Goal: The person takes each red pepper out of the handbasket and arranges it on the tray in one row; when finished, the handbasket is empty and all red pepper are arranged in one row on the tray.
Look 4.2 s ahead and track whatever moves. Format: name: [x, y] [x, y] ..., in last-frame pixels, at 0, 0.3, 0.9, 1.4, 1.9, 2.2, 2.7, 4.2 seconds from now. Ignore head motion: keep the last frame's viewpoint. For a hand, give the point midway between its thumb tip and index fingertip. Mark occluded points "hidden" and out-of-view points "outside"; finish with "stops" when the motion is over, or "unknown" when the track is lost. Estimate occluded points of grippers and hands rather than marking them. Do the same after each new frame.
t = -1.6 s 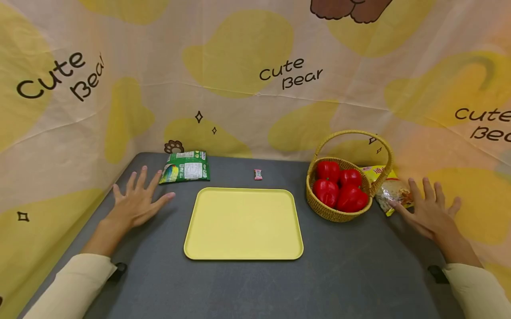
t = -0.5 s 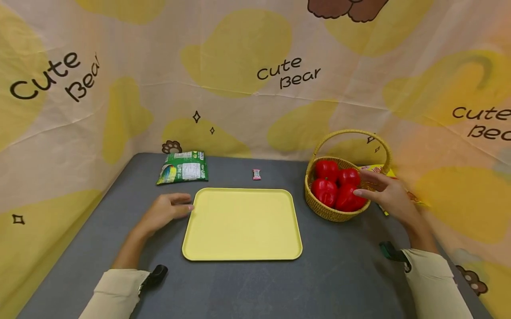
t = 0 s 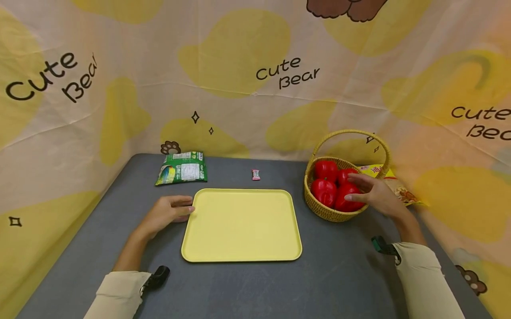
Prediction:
red bell pepper: [348, 198] [348, 198] [348, 198] [347, 198] [347, 197] [351, 195] [349, 187] [254, 198]
right hand: [344, 186] [343, 188] [342, 191] [342, 194] [343, 192] [347, 189] [346, 183] [249, 197]

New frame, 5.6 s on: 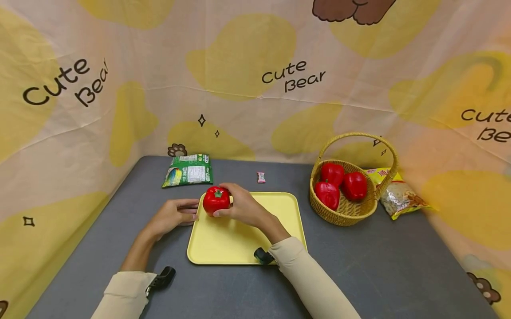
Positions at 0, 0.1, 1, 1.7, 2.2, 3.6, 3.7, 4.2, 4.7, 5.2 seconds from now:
right hand: [213, 200] [212, 201] [212, 202] [211, 200] [219, 197] [320, 178] [325, 177] [333, 176] [331, 181] [328, 186]

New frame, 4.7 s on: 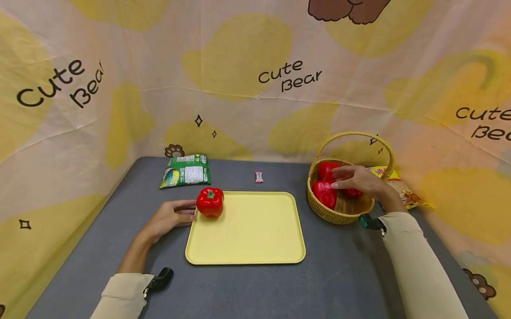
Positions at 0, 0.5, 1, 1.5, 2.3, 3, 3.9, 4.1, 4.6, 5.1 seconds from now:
red bell pepper: [324, 194] [324, 194] [325, 195] [326, 193] [332, 185] [292, 189] [249, 197] [246, 198] [240, 200] [238, 201]
right hand: [328, 180] [326, 185] [326, 188] [326, 187] [329, 178] [290, 187] [247, 195] [243, 196] [237, 199] [235, 200]

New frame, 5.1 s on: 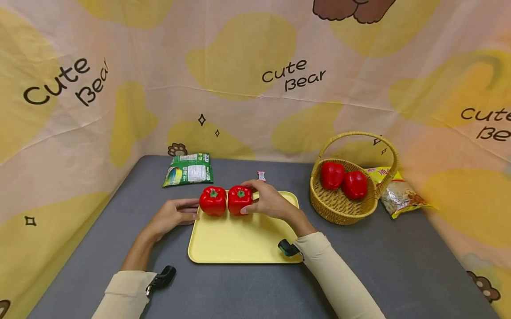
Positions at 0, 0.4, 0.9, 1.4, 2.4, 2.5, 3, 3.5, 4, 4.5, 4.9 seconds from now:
right hand: [238, 199] [238, 199] [237, 199] [239, 198] [304, 182] [312, 179] [332, 164] [333, 159] [335, 161] [333, 165] [334, 167]

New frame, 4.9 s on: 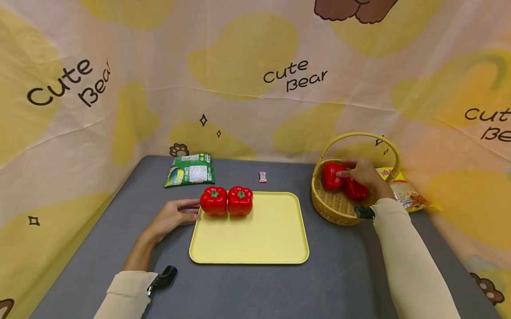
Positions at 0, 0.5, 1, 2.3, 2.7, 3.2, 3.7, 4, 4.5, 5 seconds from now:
red bell pepper: [334, 175] [334, 176] [331, 175] [336, 176] [327, 183] [304, 191] [284, 196] [277, 197] [271, 199] [268, 201]
right hand: [336, 168] [335, 170] [334, 172] [336, 172] [327, 179] [303, 189] [282, 194] [274, 196] [268, 199] [265, 201]

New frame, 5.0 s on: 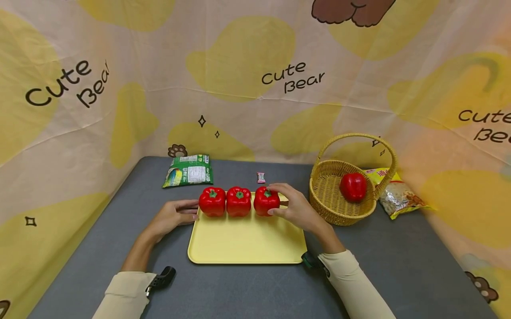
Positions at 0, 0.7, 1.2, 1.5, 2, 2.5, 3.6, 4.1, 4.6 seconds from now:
right hand: [264, 201] [263, 203] [265, 203] [265, 202] [266, 201] [287, 191] [336, 162] [338, 166] [337, 170]

